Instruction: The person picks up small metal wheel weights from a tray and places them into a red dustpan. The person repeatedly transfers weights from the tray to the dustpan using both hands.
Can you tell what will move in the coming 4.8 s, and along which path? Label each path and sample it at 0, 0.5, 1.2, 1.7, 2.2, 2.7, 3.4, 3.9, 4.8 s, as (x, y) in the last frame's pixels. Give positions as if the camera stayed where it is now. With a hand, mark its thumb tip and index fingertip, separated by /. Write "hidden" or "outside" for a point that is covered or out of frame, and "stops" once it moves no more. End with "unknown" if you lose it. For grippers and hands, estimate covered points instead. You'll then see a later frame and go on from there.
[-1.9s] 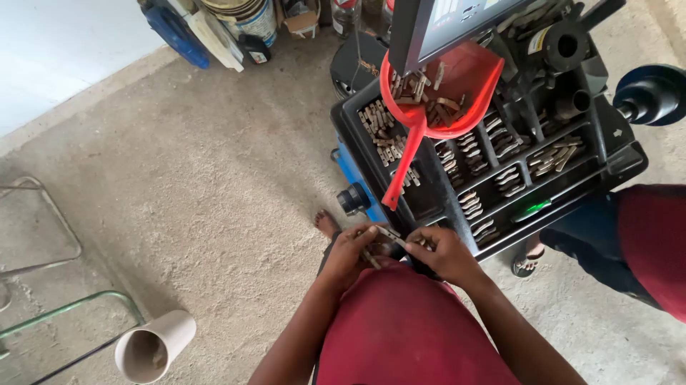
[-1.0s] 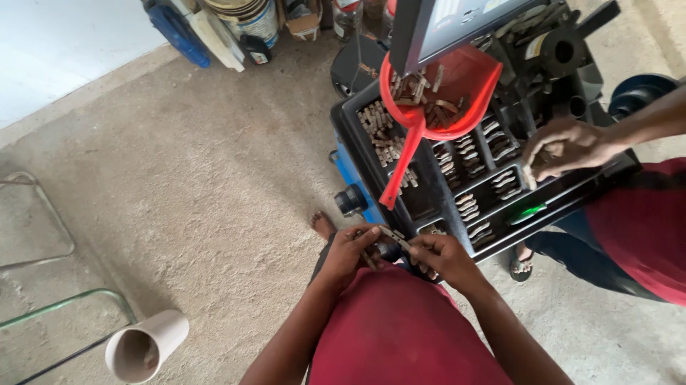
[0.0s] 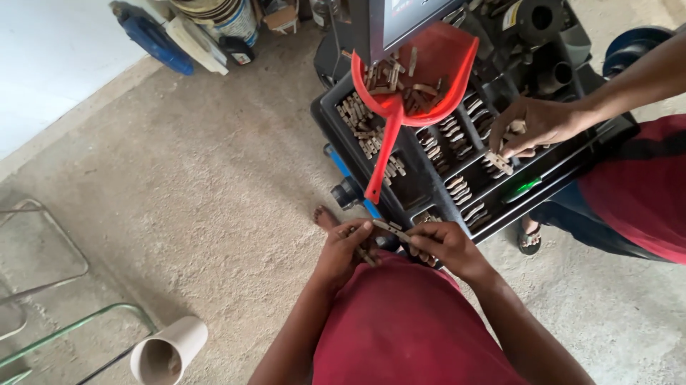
metal clip-on wheel weight: (391, 230) (391, 230) (404, 194) (400, 191) (400, 186) (403, 185) (414, 220) (385, 239) (397, 234)
handful of metal wheel weights: (366, 256) (365, 258) (361, 256) (358, 255) (358, 252) (357, 251) (368, 244) (367, 242) (360, 242)
left hand: (366, 224)/(378, 227) (359, 221)/(384, 229) (357, 225)/(378, 225) (353, 224)/(375, 224) (352, 220)/(374, 222) (351, 222)/(371, 221) (362, 227)/(378, 214) (371, 229)/(372, 228) (386, 240)/(389, 225)
right hand: (414, 240)/(407, 242) (413, 243)/(408, 247) (413, 202)/(414, 206) (408, 199)/(415, 201) (402, 190)/(413, 187) (404, 196)/(415, 195) (426, 236)/(403, 211) (395, 241)/(395, 243) (413, 241)/(403, 235)

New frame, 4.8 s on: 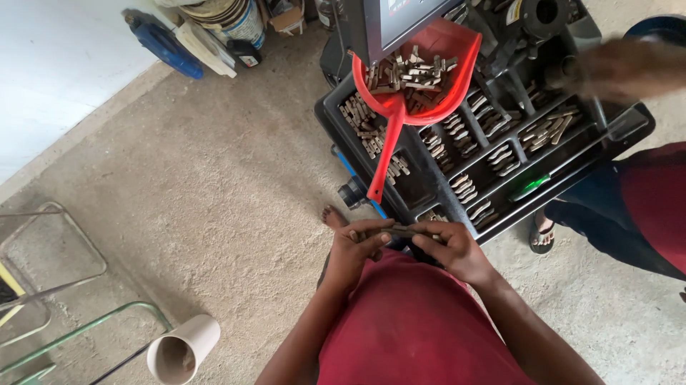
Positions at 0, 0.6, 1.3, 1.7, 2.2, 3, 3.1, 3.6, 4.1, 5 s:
metal clip-on wheel weight: (400, 231) (405, 244) (406, 248) (406, 243) (431, 244) (397, 227) (404, 226) (401, 243) (398, 264) (413, 247)
handful of metal wheel weights: (362, 240) (359, 248) (368, 245) (371, 242) (380, 241) (373, 243) (374, 243) (364, 242) (345, 268) (340, 254)
left hand: (388, 237)/(391, 222) (392, 249)/(394, 231) (393, 249)/(395, 239) (394, 241)/(398, 236) (373, 228)/(389, 208) (378, 240)/(391, 213) (378, 239)/(389, 217) (388, 243)/(393, 236) (381, 273)/(381, 254) (347, 254)/(356, 228)
right hand: (416, 239)/(406, 233) (431, 246)/(418, 248) (413, 253)/(413, 256) (414, 250)/(411, 249) (441, 238)/(428, 238) (414, 240)/(411, 242) (420, 238)/(416, 242) (422, 252)/(418, 259) (437, 271)/(421, 267) (438, 253)/(427, 241)

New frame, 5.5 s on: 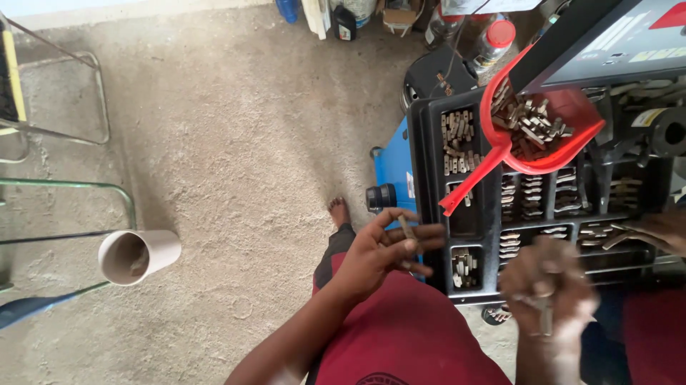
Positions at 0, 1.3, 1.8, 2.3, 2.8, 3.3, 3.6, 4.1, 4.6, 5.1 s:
metal clip-on wheel weight: (544, 305) (450, 246) (513, 255) (524, 262) (540, 266) (538, 270) (539, 273) (534, 276) (513, 273) (463, 266)
handful of metal wheel weights: (407, 237) (416, 269) (421, 250) (415, 232) (420, 232) (441, 242) (471, 248) (497, 263) (479, 251) (469, 256)
left hand: (412, 240)/(418, 218) (432, 232)/(452, 234) (418, 211)/(448, 215) (419, 220)/(433, 208) (431, 243)/(422, 218) (430, 214)/(453, 224) (453, 220)/(481, 227) (477, 235)/(510, 239) (454, 227)/(487, 230) (455, 243)/(480, 240)
right hand: (567, 261)/(554, 281) (475, 265)/(459, 264) (539, 271)/(526, 259) (550, 277)/(527, 269) (565, 285)/(540, 279) (560, 291)/(536, 290) (562, 291)/(537, 287) (558, 291)/(534, 288) (541, 293)/(519, 297) (485, 283)/(470, 275)

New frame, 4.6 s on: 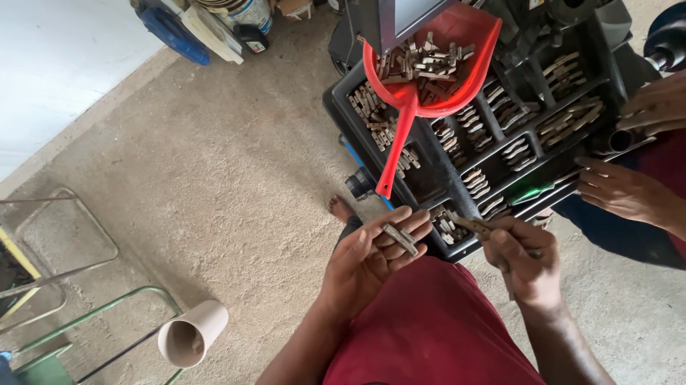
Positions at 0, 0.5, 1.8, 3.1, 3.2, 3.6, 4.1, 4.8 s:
metal clip-on wheel weight: (471, 225) (412, 247) hidden hidden hidden hidden hidden hidden
handful of metal wheel weights: (400, 238) (405, 240) (387, 251) (297, 194) (303, 204) (310, 222) (360, 267) (323, 244)
left hand: (359, 233)/(406, 210) (380, 239)/(415, 215) (380, 218)/(402, 231) (311, 188)/(310, 198) (312, 188)/(310, 197) (312, 193)/(317, 198) (349, 238)/(366, 252) (334, 233)/(333, 238)
right hand: (503, 233)/(487, 244) (435, 256)/(425, 252) (423, 270)/(399, 240) (420, 216)/(424, 213) (420, 214)/(423, 211) (429, 232)/(431, 229) (451, 246)/(452, 239) (424, 236)/(429, 228)

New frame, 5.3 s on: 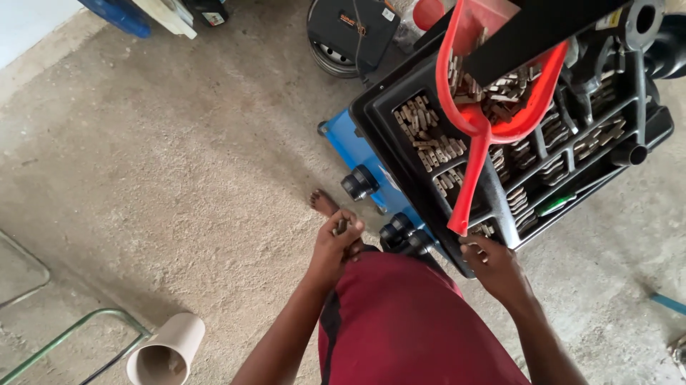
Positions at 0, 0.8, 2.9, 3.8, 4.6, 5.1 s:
handful of metal wheel weights: (343, 228) (382, 240) hidden (485, 280) outside outside
left hand: (360, 222)/(354, 228) (393, 230)/(393, 233) (471, 234)/(480, 244) (496, 261)/(502, 274) outside outside
right hand: (461, 249)/(461, 241) (484, 249)/(483, 242) (628, 142)/(610, 131) (573, 49)/(564, 44) outside outside

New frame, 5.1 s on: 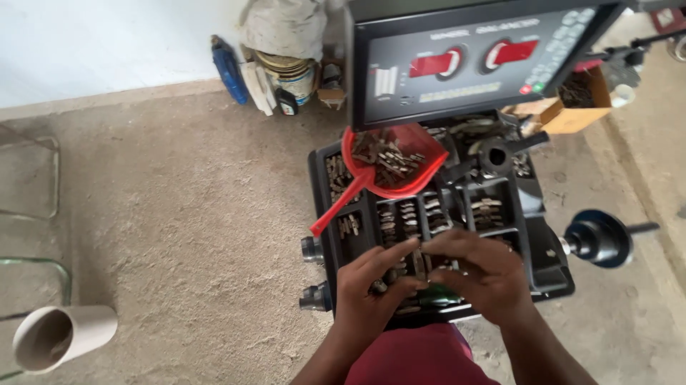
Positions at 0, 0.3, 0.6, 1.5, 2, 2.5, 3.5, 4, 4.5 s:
handful of metal wheel weights: (384, 282) (362, 287) (334, 269) (328, 262) (325, 274) (318, 291) (325, 302) (314, 320) (311, 316)
small metal wheel weight: (419, 264) (386, 273) (354, 237) (355, 222) hidden hidden hidden hidden hidden
small metal wheel weight: hidden hidden hidden hidden hidden (409, 163) (361, 248) (336, 226) (333, 228)
left hand: (424, 283)/(412, 237) (388, 286)/(379, 253) (352, 265)/(340, 242) (341, 258)/(332, 235) (340, 267)/(333, 247) (338, 282)/(333, 266) (344, 294)/(342, 281) (332, 311)/(329, 298) (332, 307)/(328, 296)
right hand: (435, 272)/(429, 247) (394, 278)/(390, 261) (357, 244)/(356, 231) (351, 223)/(354, 215) (409, 154)/(409, 144) (414, 161)/(410, 149) (366, 254)/(365, 238) (336, 233)/(333, 222) (338, 241)/(334, 231)

